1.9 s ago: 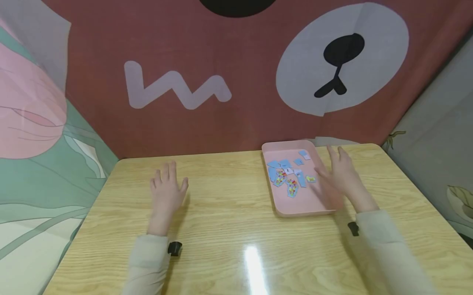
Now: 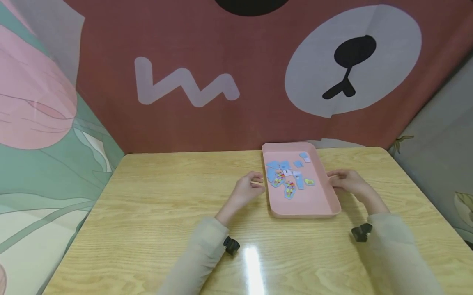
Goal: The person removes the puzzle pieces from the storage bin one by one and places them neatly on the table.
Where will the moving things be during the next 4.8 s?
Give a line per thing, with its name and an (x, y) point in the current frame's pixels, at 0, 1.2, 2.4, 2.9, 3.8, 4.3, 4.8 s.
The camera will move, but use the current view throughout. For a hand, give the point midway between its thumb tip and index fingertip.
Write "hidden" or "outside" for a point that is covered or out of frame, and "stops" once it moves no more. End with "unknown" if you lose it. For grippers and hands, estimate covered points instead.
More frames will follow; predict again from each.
pink plastic tray: (299, 180) (288, 182) stops
colorful patterned puzzle piece: (290, 189) (290, 189) (290, 189) (281, 197) (282, 195) (272, 175) (247, 162)
left hand: (266, 182) (283, 188) (285, 191) (286, 194) (288, 192) (275, 173) (248, 160)
right hand: (330, 178) (318, 179) stops

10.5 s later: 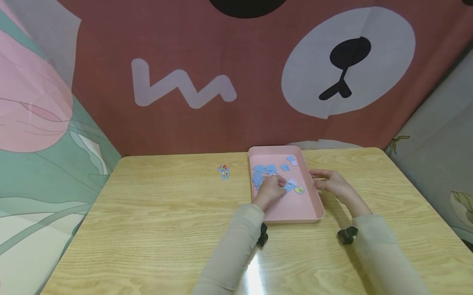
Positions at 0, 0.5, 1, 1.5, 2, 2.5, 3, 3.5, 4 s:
blue and white puzzle piece: (290, 185) (293, 189) (292, 188) (289, 180) (281, 169) (257, 155) (235, 156) (219, 161) (209, 168)
left hand: (289, 187) (290, 191) (289, 191) (289, 182) (281, 169) (257, 157) (236, 156) (219, 160) (208, 166)

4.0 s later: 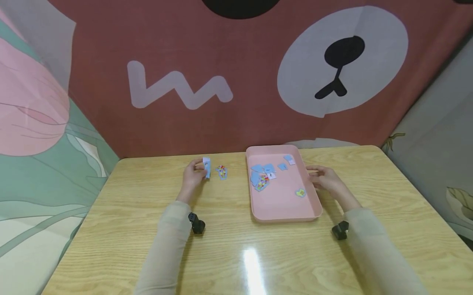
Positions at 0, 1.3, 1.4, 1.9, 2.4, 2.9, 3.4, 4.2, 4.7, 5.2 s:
left hand: (206, 166) (204, 173) (204, 173) (203, 173) (221, 164) (253, 165) (268, 174) (268, 178) (267, 180) (267, 185)

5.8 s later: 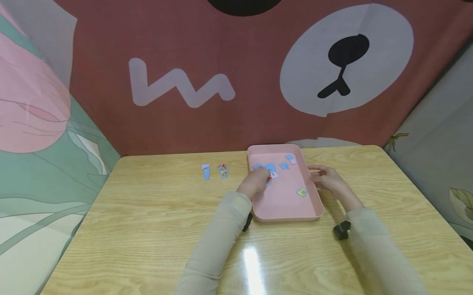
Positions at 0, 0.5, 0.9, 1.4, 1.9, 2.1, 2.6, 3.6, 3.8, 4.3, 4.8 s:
colorful patterned puzzle piece: (268, 181) (272, 187) (276, 190) (277, 189) (277, 190) (277, 183) (261, 165) (224, 159) (220, 160) (207, 161) (198, 165)
left hand: (269, 183) (277, 185) (276, 189) (277, 190) (280, 186) (278, 180) (261, 163) (223, 158) (218, 159) (205, 160) (196, 163)

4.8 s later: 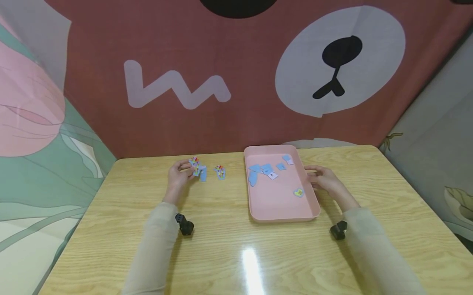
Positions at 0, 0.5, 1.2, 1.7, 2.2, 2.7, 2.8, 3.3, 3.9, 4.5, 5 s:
colorful patterned puzzle piece: (194, 166) (189, 170) (189, 173) (189, 174) stops
left hand: (193, 164) (186, 168) (186, 173) (187, 173) (187, 175) (188, 170) (192, 168) (230, 162) (278, 178) (295, 186) (300, 191)

